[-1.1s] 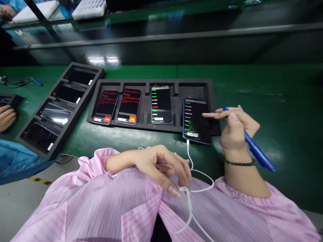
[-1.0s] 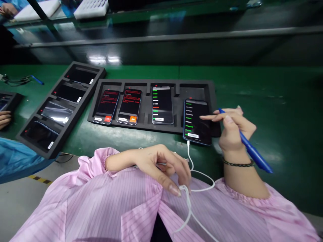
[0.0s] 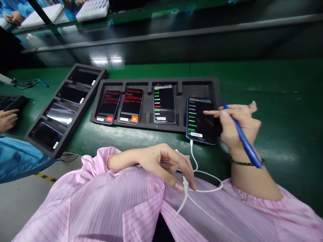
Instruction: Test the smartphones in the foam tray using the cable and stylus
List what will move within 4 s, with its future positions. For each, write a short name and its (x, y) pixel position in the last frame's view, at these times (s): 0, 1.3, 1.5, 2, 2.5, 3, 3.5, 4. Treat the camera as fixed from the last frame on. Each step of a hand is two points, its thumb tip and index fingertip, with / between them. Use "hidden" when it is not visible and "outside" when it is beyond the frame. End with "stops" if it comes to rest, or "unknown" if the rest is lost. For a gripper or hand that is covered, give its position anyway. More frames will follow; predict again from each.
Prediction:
blue stylus: (243, 136) (271, 139) (281, 144) (256, 133) (288, 141) (287, 142) (284, 143) (287, 142)
white earphone cable: (186, 184) (173, 197) stops
left hand: (186, 211)/(189, 192) (188, 168)/(189, 169) (187, 169)/(190, 171) (183, 165)/(187, 167) (184, 163)/(185, 165) (183, 161)/(184, 163) stops
right hand: (223, 113)/(212, 119) (263, 112)/(228, 113) (278, 116)/(222, 116) (227, 113)/(210, 117) (237, 116)/(229, 120) (219, 130)/(233, 143) (220, 135)/(232, 146) (220, 132)/(236, 144)

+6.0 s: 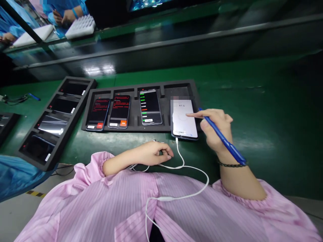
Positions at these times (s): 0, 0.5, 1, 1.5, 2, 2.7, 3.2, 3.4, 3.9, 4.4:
blue stylus: (222, 137) (224, 134) (206, 147) (241, 156) (211, 147) (204, 132) (167, 127) (139, 107) (126, 100) (127, 107)
white earphone cable: (166, 198) (166, 198) (166, 198) (171, 202) (184, 210) (173, 209) (143, 184) (141, 184) (138, 181) (138, 181)
blue-edged smartphone: (184, 118) (184, 118) (184, 118) (184, 118) (183, 118) (182, 109) (173, 107) stops
black smartphone: (120, 112) (120, 112) (120, 112) (120, 112) (120, 112) (120, 112) (120, 112) (120, 112) (126, 113) (124, 120)
left hand: (169, 158)/(172, 159) (171, 162)/(173, 162) (171, 159)/(174, 160) (178, 145)/(175, 154) (182, 140)/(175, 150) (184, 175)/(161, 176) (117, 137)/(118, 143) (116, 136)/(119, 141) (117, 133)/(120, 140) (119, 135)/(118, 147)
right hand: (200, 121)/(189, 117) (203, 116)/(196, 115) (183, 132)/(177, 128) (205, 132)/(196, 135) (183, 137)/(187, 131) (182, 126)/(197, 121) (148, 118)/(152, 110) (125, 100)/(132, 98) (116, 94)/(123, 94) (118, 101)/(122, 101)

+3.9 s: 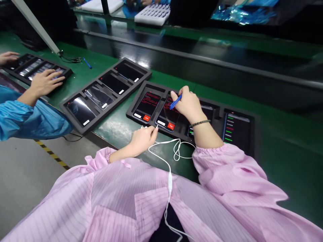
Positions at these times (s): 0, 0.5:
blue stylus: (176, 102) (177, 110)
black smartphone: (169, 114) (168, 121)
right hand: (170, 92)/(175, 95) (171, 100)/(175, 102)

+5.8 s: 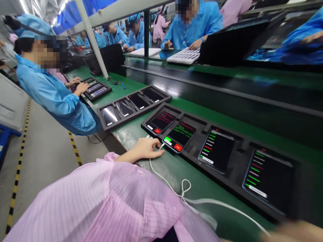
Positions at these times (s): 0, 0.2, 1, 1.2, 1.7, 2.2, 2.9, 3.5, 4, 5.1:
blue stylus: hidden (197, 206) (191, 159) (187, 155) (184, 156) (222, 166) (208, 162) stops
white earphone cable: (183, 198) (172, 200) (151, 185) (153, 184) (154, 182) (153, 180) stops
left hand: (162, 152)/(158, 149) (166, 151)/(159, 150) (165, 147)/(160, 150) stops

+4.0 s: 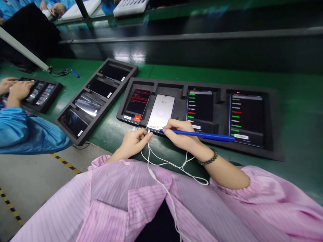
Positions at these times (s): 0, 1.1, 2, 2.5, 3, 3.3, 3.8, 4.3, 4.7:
blue stylus: (197, 134) (199, 135) (191, 134) (187, 133) (183, 129) (178, 132) (178, 127) (170, 139) (188, 135)
white earphone cable: (152, 173) (151, 173) (152, 174) (151, 174) (150, 173) (150, 175) (144, 170) (143, 170) (145, 174)
right hand: (165, 130)/(168, 135) (168, 130)/(171, 135) (169, 112)/(162, 117) (168, 112)/(161, 115) (168, 112)/(163, 112) (163, 115)/(158, 115) (168, 109)/(163, 111) (152, 128)/(148, 122) (168, 116)/(161, 119)

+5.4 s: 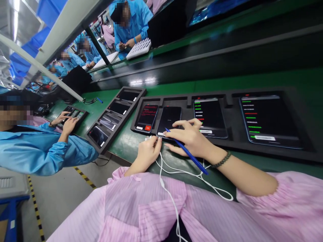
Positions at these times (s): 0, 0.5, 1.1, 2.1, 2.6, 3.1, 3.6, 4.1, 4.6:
blue stylus: (187, 151) (191, 152) (184, 141) (162, 110) (158, 111) (156, 114) (187, 191) (191, 182) (186, 183)
white earphone cable: (162, 182) (165, 182) (164, 200) (153, 186) (147, 179) (152, 185) (163, 193) (170, 190) (180, 188)
left hand: (159, 140)/(159, 144) (160, 139)/(159, 146) (170, 149)/(163, 159) (139, 135)/(139, 144) (140, 132)/(139, 142) (138, 130)/(141, 140) (137, 133)/(141, 138) stops
right hand: (166, 141)/(164, 136) (169, 139)/(173, 137) (172, 129)/(174, 127) (151, 105)/(154, 107) (149, 106)/(152, 109) (148, 109)/(151, 112) (163, 191)/(152, 199) (181, 204)/(164, 185) (180, 185)/(174, 195)

